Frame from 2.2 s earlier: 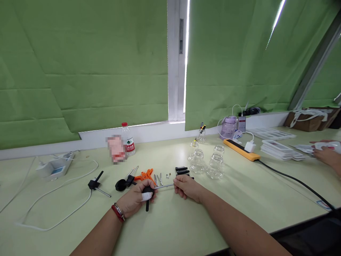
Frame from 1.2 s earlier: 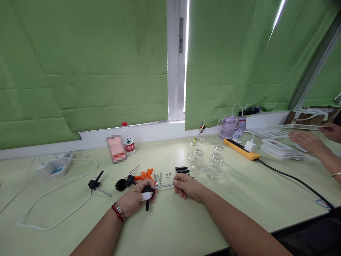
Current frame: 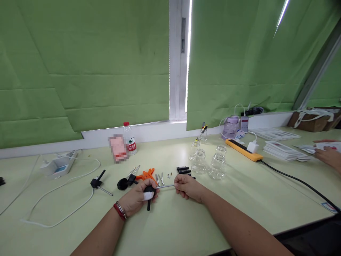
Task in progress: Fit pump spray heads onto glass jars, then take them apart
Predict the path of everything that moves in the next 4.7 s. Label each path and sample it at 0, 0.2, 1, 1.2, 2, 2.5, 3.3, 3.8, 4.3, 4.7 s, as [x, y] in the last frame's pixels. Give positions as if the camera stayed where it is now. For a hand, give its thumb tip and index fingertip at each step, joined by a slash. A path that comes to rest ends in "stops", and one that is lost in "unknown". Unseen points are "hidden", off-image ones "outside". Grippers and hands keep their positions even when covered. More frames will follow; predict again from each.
black pump head with metal stem: [150, 191] [150, 191] [112, 169] [109, 175] [111, 182] stops
black pump head with metal stem: [96, 183] [96, 183] [96, 183] [96, 183] [96, 182] [97, 182] [113, 186] [132, 191] [136, 194] [146, 194]
left hand: [155, 194]/[155, 189] [155, 194]/[155, 189] [118, 168]/[115, 164] [116, 174]/[114, 170] [102, 179]/[100, 172] [101, 185]/[99, 177] unknown
right hand: [174, 186]/[176, 187] [173, 186]/[176, 188] [173, 178]/[175, 188] [173, 178]/[175, 188] [175, 182]/[168, 171] [175, 181]/[171, 171] [177, 183]/[175, 186] [178, 187]/[176, 189] [175, 186]/[175, 189] [169, 193]/[164, 195]

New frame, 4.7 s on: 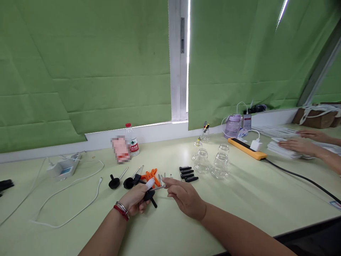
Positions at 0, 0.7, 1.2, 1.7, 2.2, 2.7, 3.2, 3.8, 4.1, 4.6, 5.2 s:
left hand: [155, 180]/[152, 195] [161, 190]/[153, 199] [160, 187]/[152, 195] [160, 187]/[152, 196] [161, 199]/[159, 194] [160, 194]/[153, 196] stops
right hand: [171, 193]/[167, 195] [176, 176]/[177, 179] [179, 187]/[178, 184] [178, 186]/[177, 184] [178, 184]/[178, 185] [177, 182]/[180, 184] [177, 183]/[179, 184] [176, 181]/[180, 187] [176, 179]/[180, 187] [176, 181]/[180, 185] [177, 177]/[179, 186]

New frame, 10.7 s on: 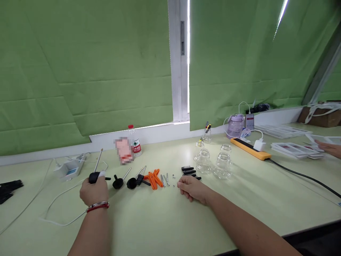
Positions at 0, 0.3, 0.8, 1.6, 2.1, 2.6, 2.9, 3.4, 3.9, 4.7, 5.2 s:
black pump head with metal stem: [121, 185] [104, 182] [111, 183] [105, 185] stops
short black plastic tube: [197, 178] [197, 178] [197, 178] [197, 178] hidden hidden hidden [192, 181] [190, 186] [175, 197] [166, 196]
right hand: [177, 183]/[180, 189] [177, 184]/[180, 189] [176, 185]/[180, 189] [191, 165]/[189, 168] [179, 179]/[180, 167] [178, 176]/[179, 166] [178, 175]/[179, 164] [194, 168]/[190, 170] [191, 185]/[186, 184] [183, 182]/[180, 182] [195, 175]/[191, 177]

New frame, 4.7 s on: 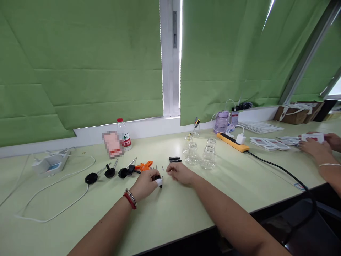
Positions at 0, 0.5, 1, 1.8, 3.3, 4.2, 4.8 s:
short black plastic tube: [158, 181] [152, 181] stops
left hand: [162, 180]/[161, 182] [157, 183]/[155, 184] [157, 183]/[155, 183] [156, 185]/[153, 183] [156, 185]/[153, 184] [157, 186]/[151, 186] [157, 186]/[151, 187]
right hand: [171, 172]/[168, 173] [183, 166]/[178, 168] [173, 172]/[169, 172] [172, 173]/[164, 174] [176, 169]/[171, 168] [177, 166]/[173, 162] [180, 169]/[177, 164]

